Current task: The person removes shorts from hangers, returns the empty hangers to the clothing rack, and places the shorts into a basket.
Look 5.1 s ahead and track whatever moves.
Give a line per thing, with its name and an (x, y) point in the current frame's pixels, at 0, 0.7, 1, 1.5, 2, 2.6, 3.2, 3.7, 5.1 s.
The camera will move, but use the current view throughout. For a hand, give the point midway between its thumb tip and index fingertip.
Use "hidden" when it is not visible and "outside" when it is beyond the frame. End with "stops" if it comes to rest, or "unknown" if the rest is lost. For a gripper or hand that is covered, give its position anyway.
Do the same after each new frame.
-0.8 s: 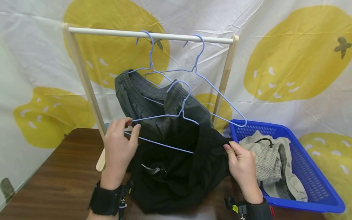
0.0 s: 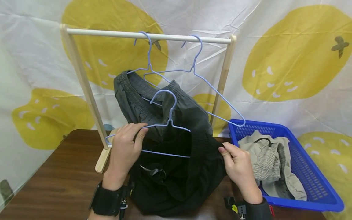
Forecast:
black shorts: (177, 175) (177, 175) (179, 175) (179, 176) (180, 177) (180, 178) (180, 180) (184, 186) (184, 186)
blue wire hanger: (168, 131) (167, 130) (165, 129) (160, 126) (158, 126) (155, 126) (154, 125) (160, 127) (184, 117)
left hand: (147, 126) (146, 126) (144, 125) (138, 123) (135, 123) (133, 123) (131, 123) (136, 123) (145, 120)
right hand: (214, 146) (215, 142) (219, 141) (226, 141) (229, 145) (231, 148) (228, 150) (223, 143) (227, 143)

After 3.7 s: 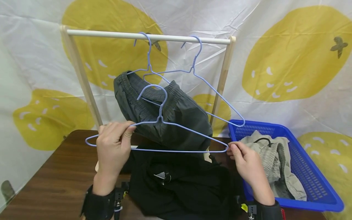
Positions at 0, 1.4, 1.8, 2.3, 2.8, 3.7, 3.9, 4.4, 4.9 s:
blue wire hanger: (159, 128) (184, 117) (198, 105) (213, 97) (241, 87) (228, 86) (224, 84) (208, 70) (192, 63)
left hand: (136, 123) (145, 120) (145, 120) (148, 120) (150, 121) (153, 121) stops
right hand: (223, 143) (226, 143) (235, 139) (246, 137) (257, 136) (246, 134) (242, 131) (234, 118) (225, 106)

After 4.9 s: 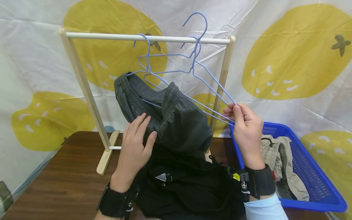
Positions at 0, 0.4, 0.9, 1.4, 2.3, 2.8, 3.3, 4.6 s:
blue wire hanger: (191, 64) (185, 68) (179, 77) stops
left hand: (152, 124) (152, 124) (153, 125) (153, 125) (153, 125) (154, 126) (159, 132) (157, 133)
right hand: (225, 106) (219, 105) (215, 109) (213, 117) (218, 137) (214, 144) (208, 152) (178, 173)

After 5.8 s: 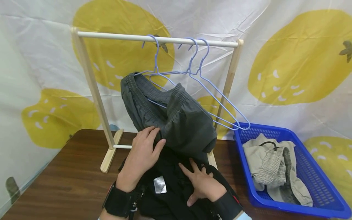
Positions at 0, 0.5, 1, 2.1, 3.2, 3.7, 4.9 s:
black shorts: (181, 188) (181, 188) (180, 187) (181, 184) (191, 179) (199, 175) (228, 160)
left hand: (160, 132) (162, 139) (163, 141) (162, 139) (167, 138) (173, 137) (181, 137)
right hand: (179, 177) (176, 180) (178, 183) (190, 173) (196, 158) (206, 156) (238, 148)

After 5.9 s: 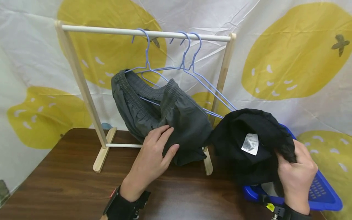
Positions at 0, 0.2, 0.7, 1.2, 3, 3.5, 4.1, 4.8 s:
black shorts: (252, 147) (262, 146) (271, 145) (282, 145) hidden hidden (269, 162) (269, 162)
right hand: (269, 140) (277, 142) (287, 142) (298, 151) unknown

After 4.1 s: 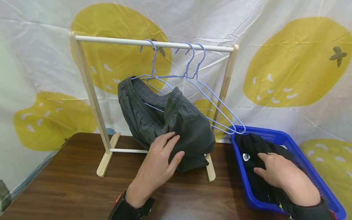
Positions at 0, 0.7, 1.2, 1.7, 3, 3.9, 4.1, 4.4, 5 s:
dark gray shorts: (167, 122) (167, 122) (167, 122) (167, 122) (167, 122) (167, 124) (169, 122) (177, 119) (182, 122)
blue wire hanger: (153, 81) (153, 81) (153, 81) (153, 81) (153, 81) (156, 82) (161, 80) (173, 75) (180, 78)
left hand: (179, 142) (175, 140) (173, 138) (167, 133) (152, 124) stops
right hand: (248, 158) (221, 143) (215, 142) (212, 139) (193, 113) (202, 109) (206, 109) (215, 109) (225, 114)

